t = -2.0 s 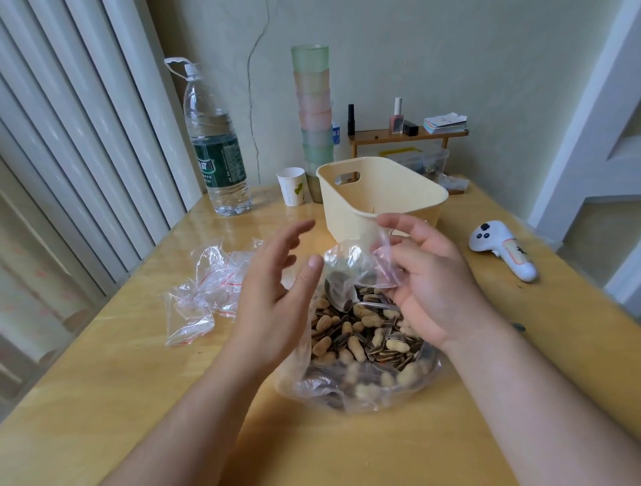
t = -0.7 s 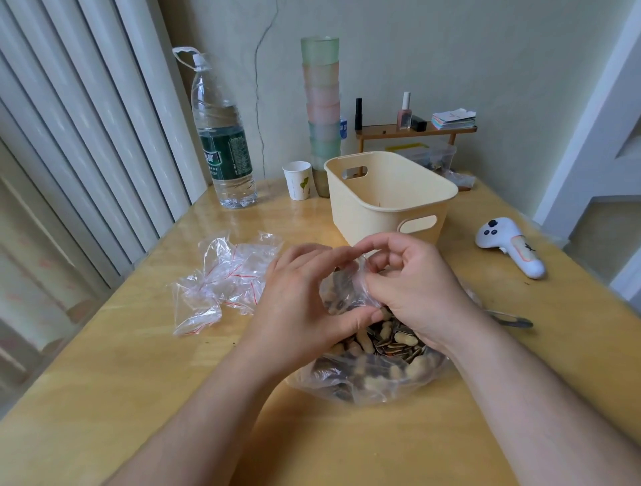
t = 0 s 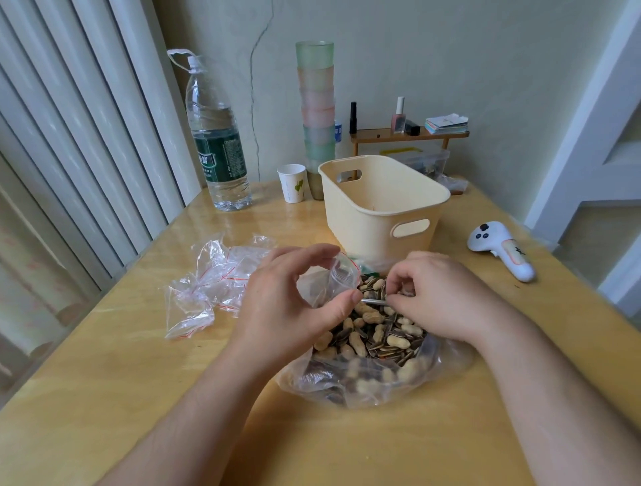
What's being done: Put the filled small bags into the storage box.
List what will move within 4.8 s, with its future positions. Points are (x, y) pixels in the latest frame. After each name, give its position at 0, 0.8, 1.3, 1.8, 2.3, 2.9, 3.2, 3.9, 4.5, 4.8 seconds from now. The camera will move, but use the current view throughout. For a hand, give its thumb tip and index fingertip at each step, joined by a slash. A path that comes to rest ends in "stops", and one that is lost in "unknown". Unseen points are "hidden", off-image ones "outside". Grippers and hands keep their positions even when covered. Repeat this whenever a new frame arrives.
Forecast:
small clear zip bag: (329, 282) (333, 290) (337, 297) (325, 283) (334, 291) (334, 283) (328, 283) (322, 281) (335, 286) (334, 285)
long-handled metal spoon: (383, 303) (445, 246) (385, 218) (414, 232) (397, 278) (398, 228) (421, 237) (429, 234) (443, 176) (408, 151)
left hand: (358, 296)/(342, 251) (359, 303)/(344, 262) (361, 314)/(347, 281) (352, 293)/(339, 267) (358, 302)/(344, 271) (359, 285)/(340, 260) (351, 279)/(334, 257) (344, 280)/(325, 257) (363, 297)/(338, 255) (365, 298)/(338, 256)
right hand: (386, 295)/(390, 298) (413, 277)/(381, 264) (358, 263)/(365, 251) (379, 261)/(371, 264) (414, 281)/(401, 274) (376, 265)/(378, 274) (397, 264)/(391, 275) (406, 250)/(400, 260) (415, 203)/(408, 212) (384, 199)/(382, 211)

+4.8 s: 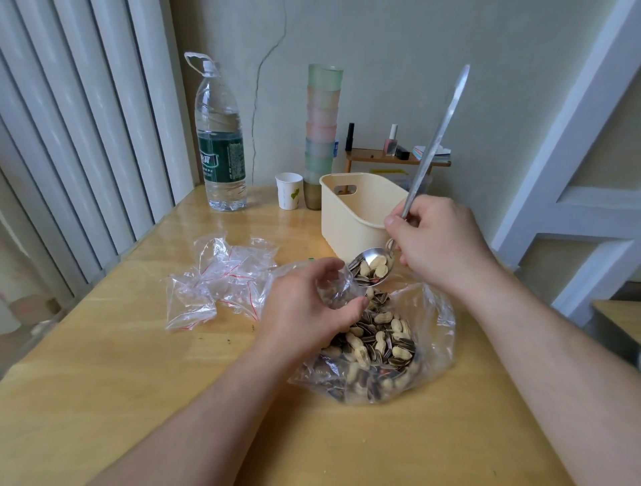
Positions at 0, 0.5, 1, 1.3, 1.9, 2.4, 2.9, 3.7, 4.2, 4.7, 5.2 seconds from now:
small clear zip bag: (339, 287) (345, 291) (345, 293) (347, 292) (341, 286) (324, 270) (331, 277) (351, 283) (349, 288) (349, 289) (336, 275)
long-handled metal spoon: (421, 176) (392, 171) (400, 177) (397, 176) (417, 160) (398, 226) (393, 245) (457, 156) (373, 168) (376, 175) (419, 202)
left hand: (367, 299)/(343, 261) (373, 295)/(348, 258) (370, 297)/(347, 261) (371, 293)/(346, 261) (364, 289)/(341, 258) (342, 258)/(318, 241) (348, 265)/(331, 255) (372, 284)/(346, 249) (374, 294)/(350, 252) (373, 292)/(352, 257) (357, 275)/(330, 246)
right hand: (391, 214)/(387, 224) (377, 217)/(380, 230) (381, 221)/(383, 231) (381, 220)/(382, 231) (387, 208)/(387, 215) (387, 261)/(395, 274) (369, 279)/(376, 295) (413, 199)/(412, 210) (371, 212)/(376, 223) (367, 221)/(370, 231) (401, 237)/(402, 245)

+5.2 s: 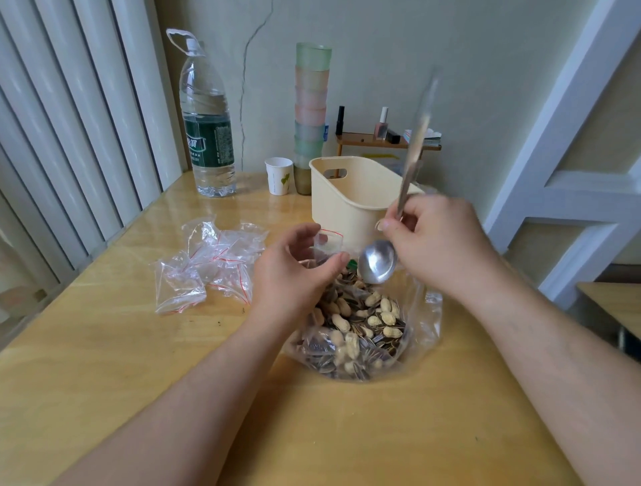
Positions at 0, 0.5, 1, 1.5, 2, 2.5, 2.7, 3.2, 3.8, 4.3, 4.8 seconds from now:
small clear zip bag: (324, 256) (321, 251) (335, 257) (339, 265) (316, 248) (316, 247) (317, 247) (335, 260) (323, 260) (333, 269) (334, 268)
long-handled metal spoon: (407, 180) (387, 231) (462, 135) (409, 126) (396, 197) (385, 226) (426, 191) (408, 148) (428, 273) (418, 296) (451, 277)
left hand: (345, 256)/(319, 227) (340, 248)/(314, 222) (359, 262)/(329, 225) (369, 270)/(338, 229) (341, 239)/(309, 217) (339, 240)/(309, 214) (340, 242)/(309, 216) (363, 269)/(335, 229) (329, 233)/(311, 212) (344, 240)/(320, 214) (319, 233)/(315, 205)
right hand: (389, 217)/(389, 225) (359, 260)/(361, 270) (415, 181)/(413, 192) (382, 179)/(382, 190) (376, 234)/(379, 245) (358, 256)/(359, 266) (394, 223)/(392, 234) (378, 187)/(375, 192) (374, 278)/(376, 260) (419, 272)/(428, 277) (344, 241)/(342, 226)

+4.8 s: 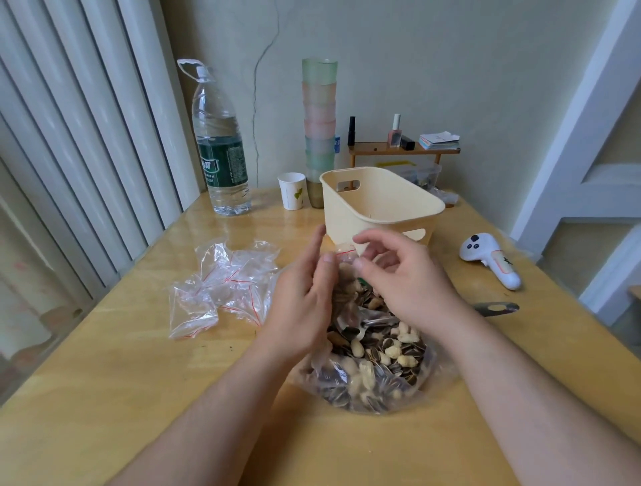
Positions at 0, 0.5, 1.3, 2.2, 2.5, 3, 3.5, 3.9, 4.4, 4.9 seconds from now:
small clear zip bag: (346, 289) (353, 284) (357, 285) (360, 287) (361, 288) (361, 291) (359, 290) (362, 292) (361, 294) (365, 296)
left hand: (328, 253)/(323, 223) (364, 264)/(339, 217) (335, 260)/(336, 261) (342, 262)/(348, 267) (347, 265)/(353, 266) (347, 265)/(353, 267) (345, 265)/(352, 269) (350, 264)/(367, 274) (350, 264)/(365, 271) (354, 269)/(359, 273)
right hand: (355, 259)/(352, 243) (374, 258)/(373, 257) (376, 262)/(385, 225) (365, 264)/(368, 261) (359, 270)/(365, 260) (356, 266)/(361, 261) (359, 269)/(360, 264) (358, 271)/(362, 270) (356, 272)/(355, 270) (359, 270)/(363, 271)

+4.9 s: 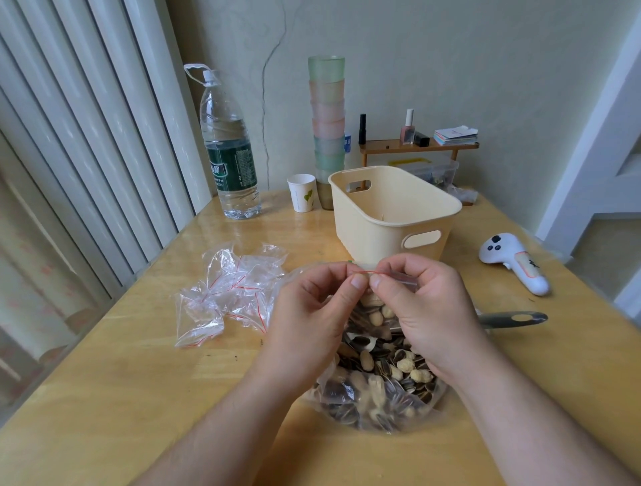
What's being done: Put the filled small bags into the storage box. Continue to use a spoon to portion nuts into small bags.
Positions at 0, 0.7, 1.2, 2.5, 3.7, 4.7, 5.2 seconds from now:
small clear zip bag: (373, 306) (366, 300) (366, 284) (391, 220) hidden hidden hidden
small clear zip bag: hidden hidden hidden hidden (253, 290) (349, 253) (359, 274)
left hand: (360, 276)/(367, 281) (340, 270)/(343, 275) (357, 270)/(353, 249) (393, 222)/(388, 235) (253, 290)/(262, 285) (347, 253)/(323, 231) (358, 279)/(342, 271)
right hand: (366, 278)/(371, 278) (380, 275)/(383, 275) (376, 265)/(372, 273) (392, 202)/(385, 208) (363, 300)/(356, 299) (369, 273)/(369, 259) (368, 284)/(372, 288)

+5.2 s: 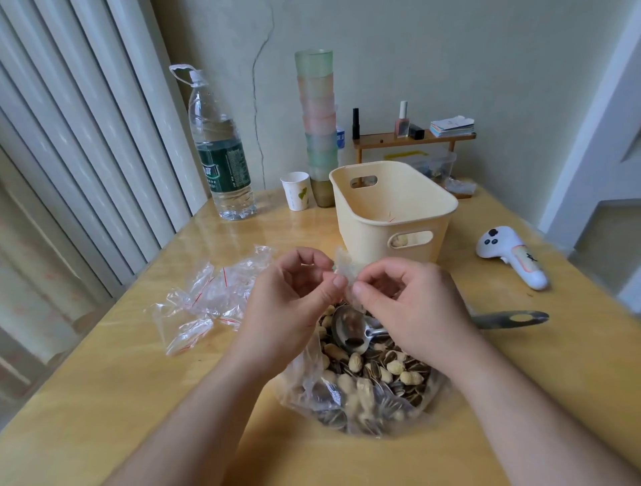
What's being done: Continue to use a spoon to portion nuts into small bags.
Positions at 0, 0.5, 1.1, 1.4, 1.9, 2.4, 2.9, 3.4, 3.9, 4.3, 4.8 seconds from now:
long-handled metal spoon: (474, 322) (474, 322) (474, 322) (395, 332) (410, 327) (417, 231) (428, 238) (399, 231) (374, 238) (392, 250) (398, 242)
small clear zip bag: (346, 276) (357, 284) (340, 295) (319, 288) (337, 291) (336, 288) (311, 273) (317, 275) (302, 286) (313, 281) (300, 287)
left hand: (344, 281)/(329, 273) (333, 288)/(345, 284) (376, 319)/(342, 262) (353, 290)/(320, 256) (374, 307)/(340, 263) (359, 307)/(337, 264) (334, 281)/(306, 247) (349, 291)/(325, 246) (328, 297)/(311, 267) (334, 281)/(317, 254) (326, 295)/(308, 266)
right hand: (355, 285)/(360, 289) (373, 287)/(373, 274) (366, 262)/(368, 276) (376, 335)/(385, 333) (422, 329)/(405, 327) (379, 270)/(380, 254) (383, 267)/(377, 276) (375, 256)/(381, 279) (360, 273)/(363, 288) (363, 272)/(361, 291) (377, 263)/(376, 278)

